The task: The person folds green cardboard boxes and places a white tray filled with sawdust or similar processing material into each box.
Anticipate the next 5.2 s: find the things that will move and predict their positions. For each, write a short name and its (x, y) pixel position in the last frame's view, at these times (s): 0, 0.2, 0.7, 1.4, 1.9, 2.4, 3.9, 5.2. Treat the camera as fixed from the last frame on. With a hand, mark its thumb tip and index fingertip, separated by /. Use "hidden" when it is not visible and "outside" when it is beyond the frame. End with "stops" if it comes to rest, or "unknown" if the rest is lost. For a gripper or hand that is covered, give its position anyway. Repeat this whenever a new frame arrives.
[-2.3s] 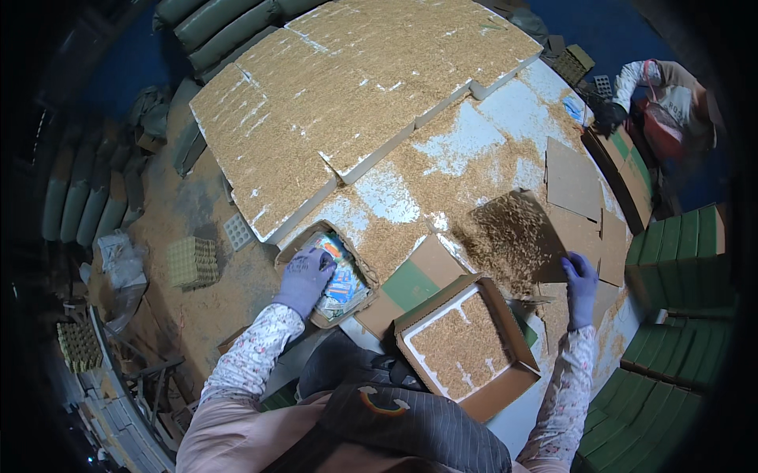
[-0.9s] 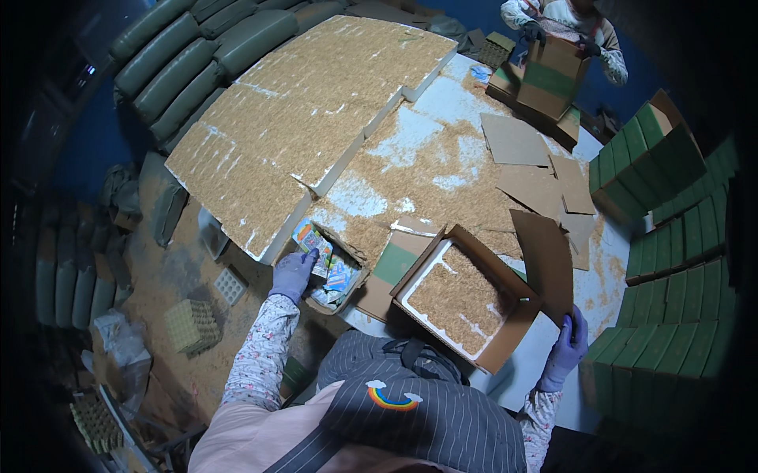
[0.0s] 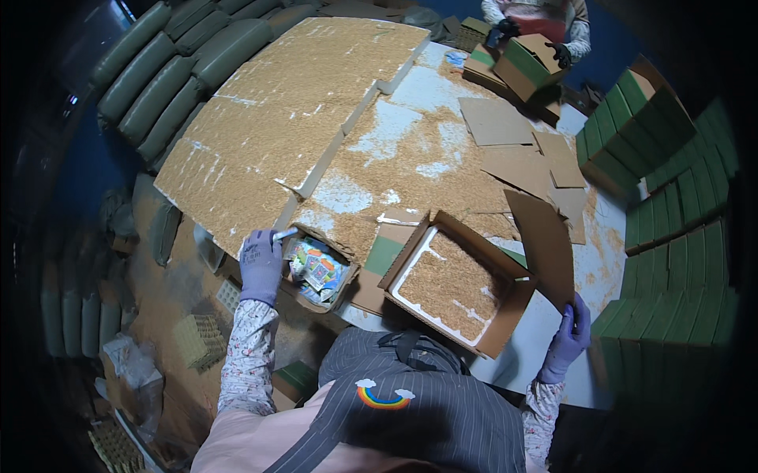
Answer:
green cardboard box: (457, 285) (457, 285) (457, 285) (442, 275) (628, 453) hidden hidden hidden
brown cardboard sheet: (542, 248) (487, 246) (449, 289) (440, 281) (629, 460) hidden hidden hidden
small colorful leaflet: (283, 234) (419, 239) hidden hidden hidden hidden hidden hidden
tall stack of green boxes: (663, 337) (663, 337) (663, 337) (663, 337) (663, 337) hidden (709, 326) (692, 329)
green cardboard box: (386, 260) (386, 260) (386, 260) (386, 260) (386, 260) (386, 260) (386, 260) (437, 273)
left hand: (281, 243)/(275, 236) (405, 280)/(423, 256) (414, 288)/(415, 270) (417, 261)/(396, 256) (691, 325)/(709, 296) unknown
right hand: (568, 307)/(572, 293) (520, 308)/(526, 291) (454, 328)/(454, 325) (473, 304)/(497, 294) outside/(603, 471) unknown

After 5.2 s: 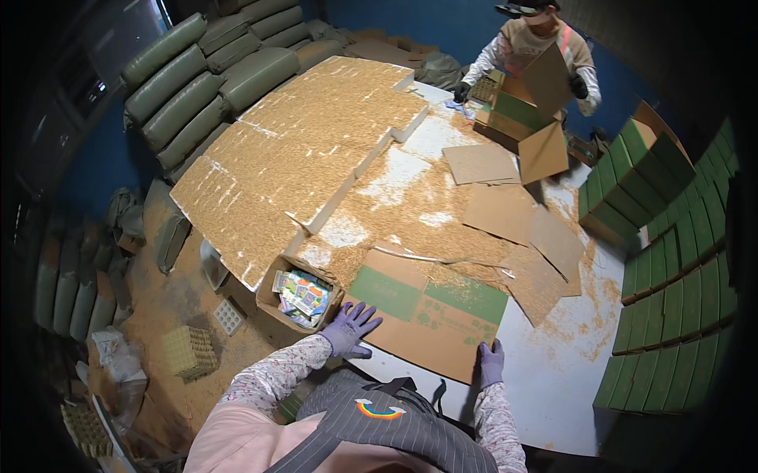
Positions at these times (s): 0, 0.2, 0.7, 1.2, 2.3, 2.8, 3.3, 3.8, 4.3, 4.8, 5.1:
green cardboard box: (426, 313) (409, 309) (419, 301) (421, 318) (419, 323) (421, 309) (395, 322) (399, 326) (410, 314) stops
white tray of sawdust: (253, 246) (253, 246) (253, 246) (253, 246) (253, 246) (253, 246) (253, 246) (232, 234) (446, 266) (432, 296) (401, 313)
left hand: (369, 355)/(378, 318) (353, 355)/(367, 316) (385, 290)/(390, 275) (359, 293)/(364, 288) (370, 334)/(399, 294) (383, 268)/(385, 261) (230, 269)/(219, 277) (203, 245)/(201, 237) (379, 246)/(377, 221) (380, 265)/(387, 245) (358, 284)/(361, 253)
right hand: (481, 343)/(489, 336) (474, 350)/(490, 343) (473, 330)/(486, 304) (455, 348)/(458, 327) (462, 333)/(484, 325) (505, 299)/(492, 301) (490, 306)/(484, 302) (495, 327)/(488, 325) (491, 285)/(483, 280) (485, 294)/(479, 288) (479, 297)/(472, 295)

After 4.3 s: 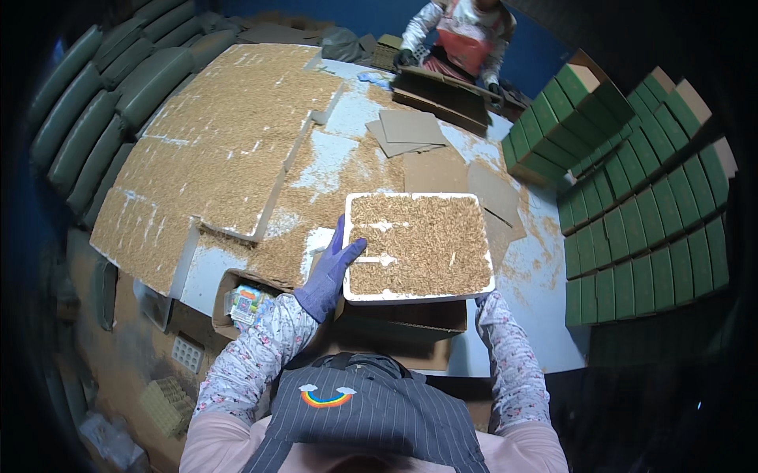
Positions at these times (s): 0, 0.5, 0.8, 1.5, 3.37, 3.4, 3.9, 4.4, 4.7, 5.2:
green cardboard box: (403, 317) (403, 317) (403, 317) (403, 317) (403, 317) (403, 317) (400, 296) (387, 291) (453, 292) (538, 321)
white tray of sawdust: (417, 245) (414, 277) (393, 301) (403, 299) hidden hidden hidden hidden hidden hidden
brown cardboard sheet: (484, 238) (484, 238) (484, 238) (481, 232) (402, 308) (402, 308) (400, 307) (376, 298) (449, 301) (545, 324)
green cardboard box: (397, 351) (397, 351) (397, 351) (397, 351) (397, 351) (397, 351) (397, 351) (397, 351) (397, 351) (398, 321)
left hand: (364, 244)/(346, 217) (367, 263)/(359, 239) (350, 288)/(336, 253) (362, 313)/(377, 282) (358, 281)/(363, 269) (354, 268)/(364, 254) (365, 284)/(336, 288) (345, 278)/(319, 281) (369, 295)/(358, 279) (330, 360)/(343, 341)
right hand: (459, 253)/(451, 249) (456, 262)/(449, 258) (451, 266)/(443, 266) (482, 262)/(486, 243) (446, 317)/(448, 302) (463, 311)/(468, 295) (422, 324)/(427, 301) (410, 302)/(424, 288) (480, 321)/(476, 308) (545, 372)/(555, 369)

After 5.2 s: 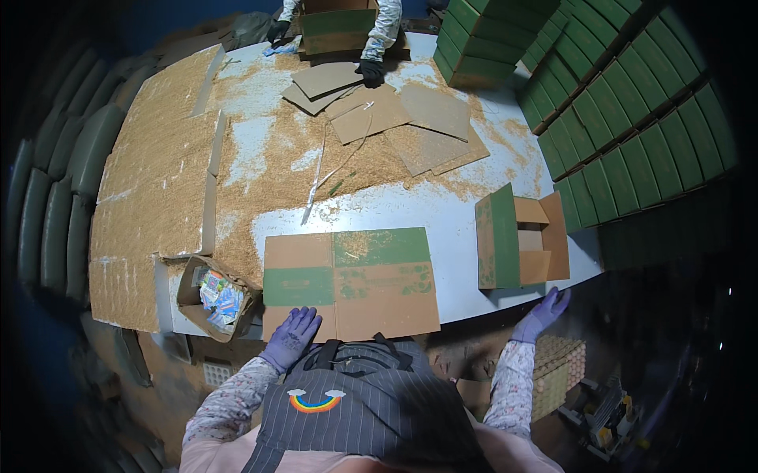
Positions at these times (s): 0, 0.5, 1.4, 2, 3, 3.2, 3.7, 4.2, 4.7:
green cardboard box: (349, 284) (332, 248) (376, 257) (389, 248) (360, 249) (366, 256) (342, 249) stops
white tray of sawdust: (181, 225) (181, 225) (181, 225) (181, 225) (208, 181) (294, 166) (347, 264) (350, 265) (342, 253)
left hand: (313, 340)/(318, 317) (270, 241)/(279, 238) (340, 244)/(339, 209) (308, 211)/(291, 202) (160, 216)/(168, 211) (222, 198)/(228, 187) (291, 261)/(271, 231) (310, 265)/(295, 237) (302, 254)/(289, 228)
right hand: (550, 291)/(563, 285) (392, 263)/(387, 240) (420, 250)/(437, 214) (435, 207)/(433, 206) (431, 216)/(428, 214) (409, 192)/(405, 191) (401, 205)/(391, 206) (399, 139)/(395, 118) (405, 132)/(405, 125)

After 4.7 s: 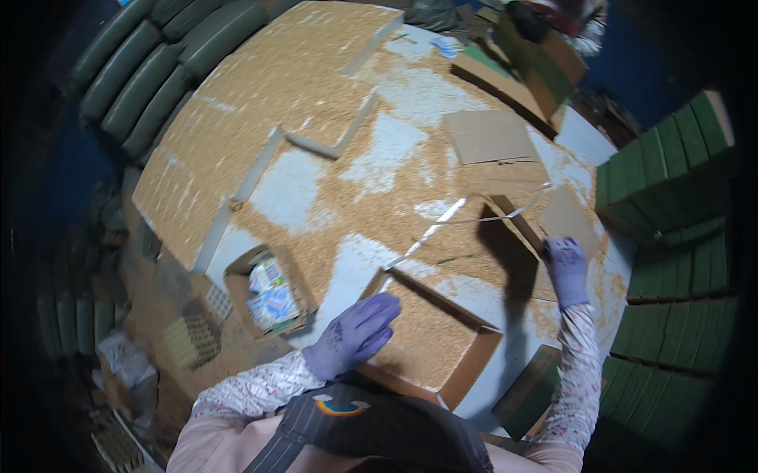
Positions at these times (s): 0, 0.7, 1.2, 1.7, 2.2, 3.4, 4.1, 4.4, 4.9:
green cardboard box: (424, 339) (424, 339) (424, 339) (424, 339) (416, 331) (547, 419) (582, 399) stops
brown cardboard sheet: (518, 225) (519, 352) (514, 389) (419, 359) (408, 351) (558, 431) (583, 413) stops
left hand: (385, 331)/(391, 301) (295, 267)/(285, 256) (309, 284)/(310, 264) (380, 330)/(387, 313) (364, 297)/(370, 282) (540, 361)/(539, 342) (508, 330)/(512, 323) (426, 431)/(436, 422) (405, 450)/(417, 433)
right hand: (543, 253)/(548, 248) (560, 358)/(566, 358) (538, 395)/(546, 393) (404, 368)/(403, 363) (442, 351)/(453, 329) (505, 445)/(507, 445) (471, 447)/(475, 438) (365, 468)/(365, 465) (354, 466)/(356, 458)

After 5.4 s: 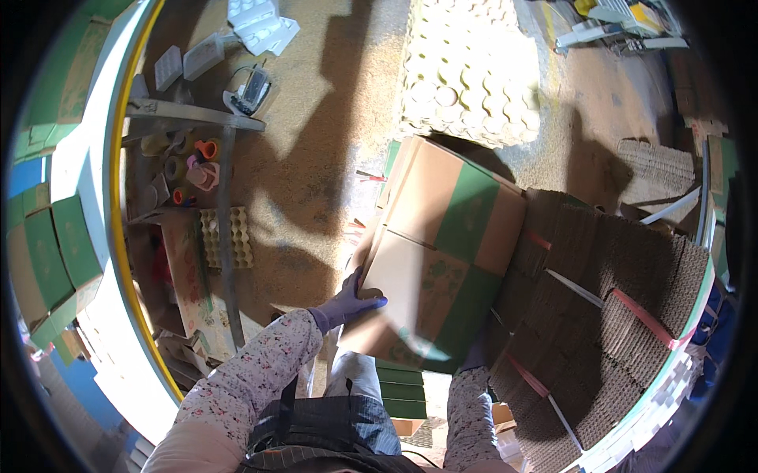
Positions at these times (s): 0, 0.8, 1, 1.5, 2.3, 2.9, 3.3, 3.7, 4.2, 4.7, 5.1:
bundle of flattened green boxes: (436, 254) (348, 387) (211, 427) (159, 416) (158, 420) (187, 442) stops
green cardboard box: hidden hidden hidden hidden (151, 433) (133, 465) (123, 453) (135, 449) (141, 456) (150, 391) (141, 381)
red plastic strap: (371, 176) (263, 404) (185, 417) (226, 472) (163, 460) stops
left hand: (383, 300)/(370, 268) (280, 447)/(248, 390) (200, 457)/(171, 418) (162, 430)/(148, 429) (175, 449)/(157, 446) outside/(145, 469) outside/(126, 465) (132, 444)/(116, 455) outside/(151, 469) (212, 472)/outside outside/(260, 471)
right hand: (482, 314)/(468, 305) (348, 389)/(338, 373) (256, 431)/(253, 414) (220, 466)/(221, 459) (111, 400)/(111, 386) (102, 441)/(87, 436) (137, 471)/(133, 460) (150, 458)/(146, 456) (115, 444)/(103, 411) (93, 378)/(96, 370) (87, 375)/(90, 363)

